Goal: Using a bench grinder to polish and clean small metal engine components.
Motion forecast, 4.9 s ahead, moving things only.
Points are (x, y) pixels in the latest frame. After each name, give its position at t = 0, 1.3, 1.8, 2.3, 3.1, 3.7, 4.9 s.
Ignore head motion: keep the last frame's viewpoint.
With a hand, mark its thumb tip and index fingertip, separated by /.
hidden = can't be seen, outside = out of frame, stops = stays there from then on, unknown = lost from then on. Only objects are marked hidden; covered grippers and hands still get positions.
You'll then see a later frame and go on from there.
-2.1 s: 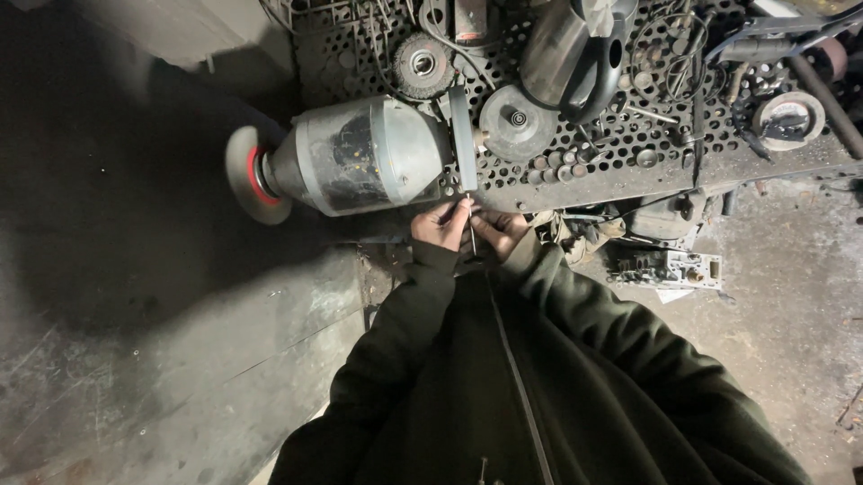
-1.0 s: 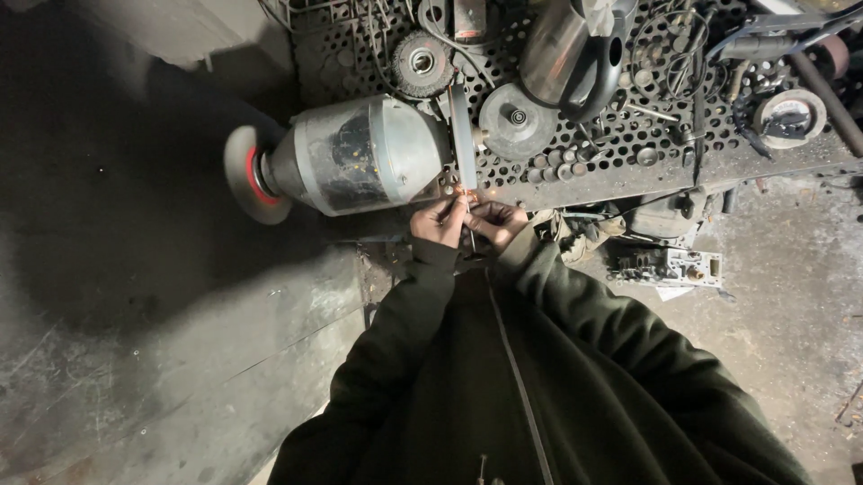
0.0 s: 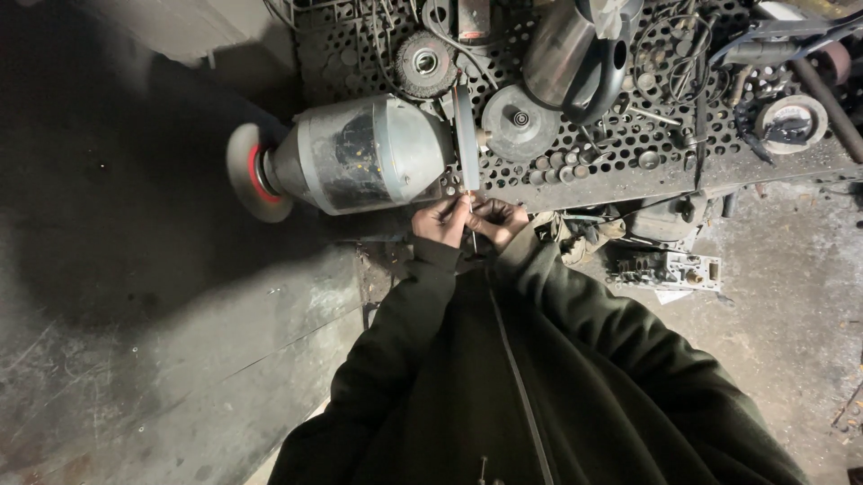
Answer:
metal engine valve: (472, 222) (480, 209) (479, 208) (486, 207) (592, 176) (665, 155) (665, 155)
metal engine valve: hidden hidden hidden hidden hidden (567, 246) (476, 220)
left hand: (465, 198)/(468, 192) (476, 205)/(476, 197) (473, 204)/(475, 202) (475, 209)/(475, 202) (505, 237)/(507, 231) (513, 227)/(516, 226) (474, 202)/(477, 195)
right hand: (468, 217)/(473, 220) (476, 216)/(487, 211) (478, 216)/(482, 212) (485, 220)/(480, 218) (638, 161)/(646, 151) (570, 237)/(566, 230) (478, 231)/(472, 229)

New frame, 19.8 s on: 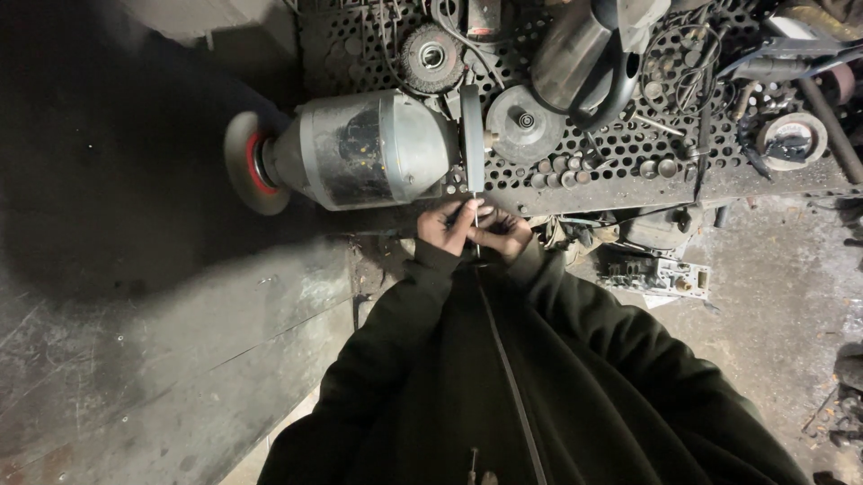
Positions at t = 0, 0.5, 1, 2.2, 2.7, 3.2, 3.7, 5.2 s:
metal engine valve: (476, 226) (481, 219) (481, 211) (503, 246) (491, 225) (482, 209) (481, 208) (667, 179)
left hand: (472, 203)/(478, 200) (473, 209)/(483, 203) (475, 204)/(483, 198) (498, 243)/(506, 230) (493, 230)/(501, 218) (480, 203)/(487, 195) (479, 202)/(487, 196) (471, 230)/(473, 231)
right hand: (472, 232)/(473, 226) (480, 234)/(482, 222) (477, 226)/(485, 222) (500, 255)/(496, 241) (485, 244)/(496, 235) (480, 226)/(491, 220) (481, 222)/(486, 221) (662, 191)/(667, 195)

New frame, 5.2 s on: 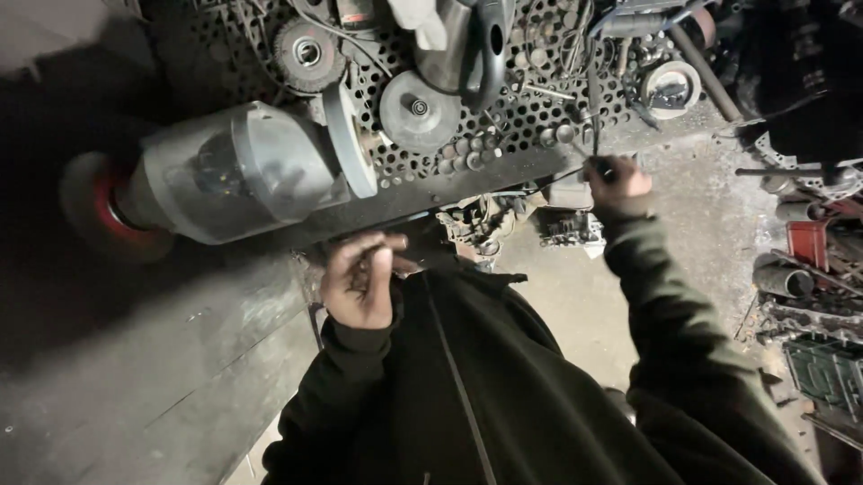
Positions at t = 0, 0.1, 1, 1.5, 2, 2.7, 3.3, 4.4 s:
metal engine valve: (583, 152) (592, 143) (571, 136) stops
metal engine valve: hidden hidden (499, 245) (394, 236) (386, 236) (388, 234) stops
left hand: (380, 253)/(383, 252) (395, 252)/(397, 259) (457, 239)/(459, 229) (382, 221)/(393, 210) (376, 214)/(385, 208) stops
right hand: (582, 164)/(589, 166) (590, 147)/(597, 144) (511, 242)/(517, 224) (400, 248)/(388, 245) (394, 241)/(389, 247) (395, 238)/(388, 238) (391, 241)/(389, 239) (387, 245)/(388, 233)

